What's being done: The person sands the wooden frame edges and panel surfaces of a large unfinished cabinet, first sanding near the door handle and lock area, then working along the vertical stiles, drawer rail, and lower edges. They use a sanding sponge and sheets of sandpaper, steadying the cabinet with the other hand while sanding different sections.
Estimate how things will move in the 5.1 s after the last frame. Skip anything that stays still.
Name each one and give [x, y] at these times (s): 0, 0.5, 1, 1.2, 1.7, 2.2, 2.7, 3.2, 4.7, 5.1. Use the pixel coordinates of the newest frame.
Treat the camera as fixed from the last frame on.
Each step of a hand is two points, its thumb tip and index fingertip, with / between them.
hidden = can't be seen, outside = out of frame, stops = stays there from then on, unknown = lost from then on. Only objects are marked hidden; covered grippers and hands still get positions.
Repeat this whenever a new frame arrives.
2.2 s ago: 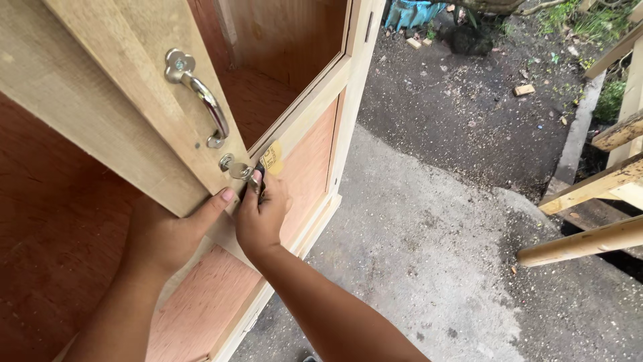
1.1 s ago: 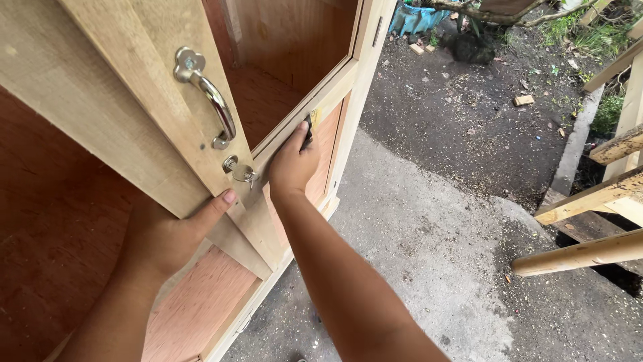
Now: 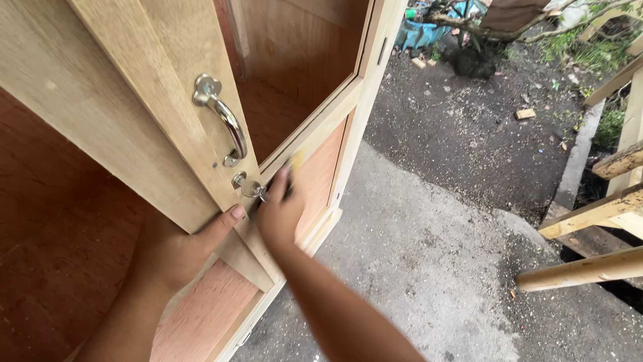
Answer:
folded yellow and black sandpaper: [292, 169] [311, 151] [322, 140] [290, 170] [334, 136] [334, 144] [303, 177] [283, 196] [343, 151] [275, 211]
left hand: [237, 211]/[230, 197] [236, 212]/[231, 201] [219, 220]/[211, 206] [251, 279]/[248, 248] [296, 155]/[281, 139] [296, 157]/[280, 152] [287, 138]/[280, 143] [272, 268]/[277, 250] [231, 216]/[220, 208] [233, 216]/[225, 206]
right hand: [285, 166]/[281, 165] [306, 145]/[288, 160] [316, 132]/[299, 142] [280, 165]/[265, 173] [329, 123]/[332, 111] [330, 132]/[321, 136] [302, 163]/[286, 165] [276, 193]/[269, 186] [356, 143]/[346, 140] [264, 208]/[281, 180]

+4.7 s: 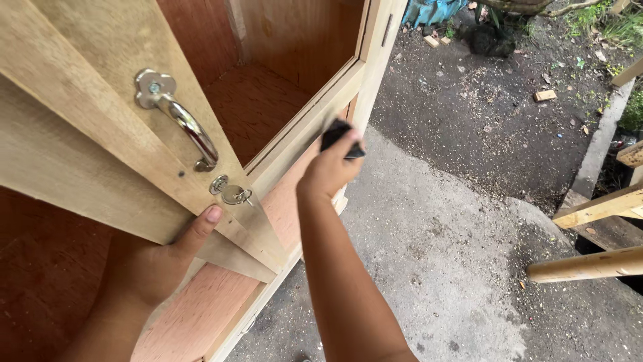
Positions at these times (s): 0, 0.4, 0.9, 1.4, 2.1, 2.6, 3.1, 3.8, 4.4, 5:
folded yellow and black sandpaper: [342, 140] [268, 205] [274, 153] [269, 167] [271, 199] [275, 234] [262, 217] [265, 221] [275, 228] [292, 264]
left hand: [217, 213]/[208, 204] [219, 214]/[212, 202] [214, 211]/[204, 196] [213, 205]/[201, 192] [214, 204]/[205, 187] [213, 204]/[203, 190] [219, 203]/[208, 188] [219, 203]/[208, 188] [224, 214]/[206, 193] [300, 282]/[293, 295]
right hand: [355, 132]/[345, 128] [256, 201]/[275, 172] [254, 186]/[254, 148] [241, 206]/[247, 168] [266, 195]/[256, 186] [269, 233]/[273, 205] [274, 219]/[263, 201] [276, 224]/[261, 212] [278, 229]/[267, 225] [298, 258]/[303, 254]

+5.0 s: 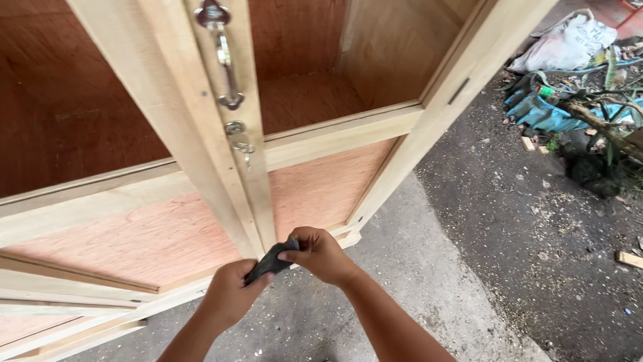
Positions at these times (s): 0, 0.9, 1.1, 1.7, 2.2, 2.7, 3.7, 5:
folded yellow and black sandpaper: [272, 260] [248, 172] [240, 154] [264, 192] [268, 216] [246, 111] hidden [252, 224]
left hand: [269, 281]/[257, 289] [251, 192]/[237, 164] [249, 173]/[230, 150] [262, 198]/[259, 178] [273, 210]/[267, 193] [256, 130]/[242, 118] [227, 118]/[205, 100] [262, 218]/[257, 206]
right hand: [280, 258]/[286, 257] [293, 206]/[277, 183] [291, 180]/[281, 156] [283, 165]/[283, 142] [286, 163]/[286, 141] [285, 163]/[283, 141] [288, 164]/[287, 141] [278, 215]/[274, 193]

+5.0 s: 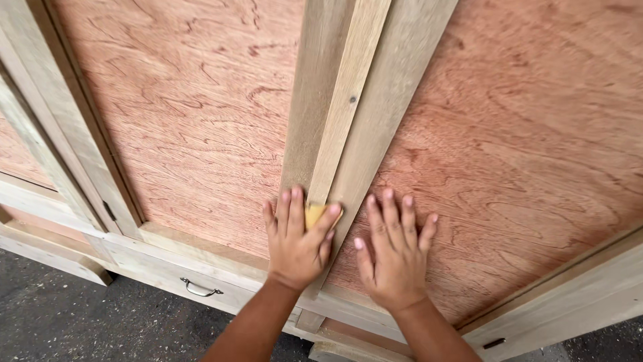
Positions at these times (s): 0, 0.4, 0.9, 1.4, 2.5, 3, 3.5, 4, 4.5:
folded yellow and black sandpaper: [320, 215] [294, 293] [296, 287] [297, 279] [311, 173] [289, 292] outside outside [361, 179]
left hand: [337, 219]/[344, 190] [314, 288]/[324, 264] [389, 63]/[389, 29] [321, 276]/[328, 256] [334, 182]/[338, 147] [315, 284]/[322, 263] [413, 57]/outside outside [367, 197]/[391, 159]
right hand: [359, 238]/[375, 198] [346, 278]/[353, 247] [348, 283]/[345, 246] [349, 296]/[348, 262] [335, 244]/[344, 204] [337, 302]/[339, 261] [338, 222]/[357, 178] [414, 238]/[439, 182] [397, 258]/[413, 204]

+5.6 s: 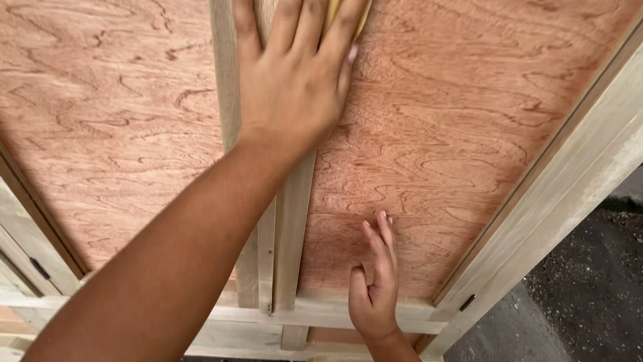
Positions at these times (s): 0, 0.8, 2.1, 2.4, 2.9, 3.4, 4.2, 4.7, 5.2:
folded yellow and black sandpaper: [347, 15] [347, 43] [385, 298] [376, 301] [623, 49] [450, 289] [331, 306] [347, 303] [403, 304]
left hand: [339, 63]/[347, 6] [329, 90]/[341, 35] [400, 327]/[407, 303] [376, 327]/[388, 304] [603, 112]/[640, 61] [452, 305]/[462, 282] [323, 318]/[337, 293] [335, 324]/[346, 304] [405, 325]/[406, 310]
right hand: [363, 270]/[363, 224] [331, 291]/[352, 248] [381, 360]/[412, 321] [398, 348]/[426, 314] [498, 267]/[511, 240] [494, 320]/[500, 299] [345, 321]/[336, 297] [357, 320]/[351, 305] [422, 323]/[414, 303]

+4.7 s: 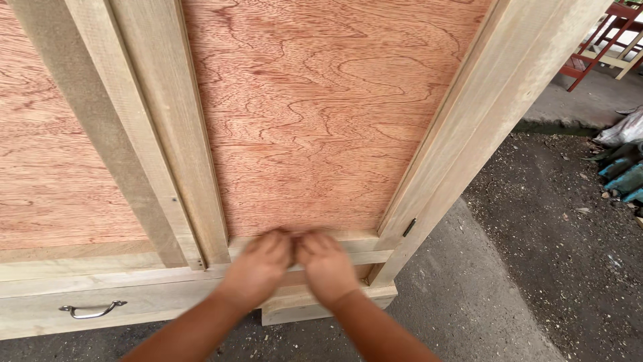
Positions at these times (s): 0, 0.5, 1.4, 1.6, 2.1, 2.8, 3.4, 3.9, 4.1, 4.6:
folded yellow and black sandpaper: [293, 244] [351, 238] [287, 246] [297, 244] [275, 244] [264, 252] [316, 259] [365, 266] [354, 268] [302, 277]
left hand: [283, 266]/[293, 246] [353, 257]/[355, 243] [274, 268]/[282, 247] [283, 266]/[289, 245] [260, 266]/[267, 247] [253, 269]/[269, 240] [292, 263]/[320, 238] [342, 276]/[355, 255] [324, 281]/[340, 260] [273, 294]/[298, 267]
right hand: [306, 259]/[299, 246] [370, 252]/[362, 235] [302, 264]/[296, 246] [311, 262]/[303, 245] [293, 262]/[284, 242] [287, 269]/[279, 253] [325, 257]/[320, 246] [370, 273]/[370, 257] [359, 267]/[357, 256] [306, 280]/[305, 273]

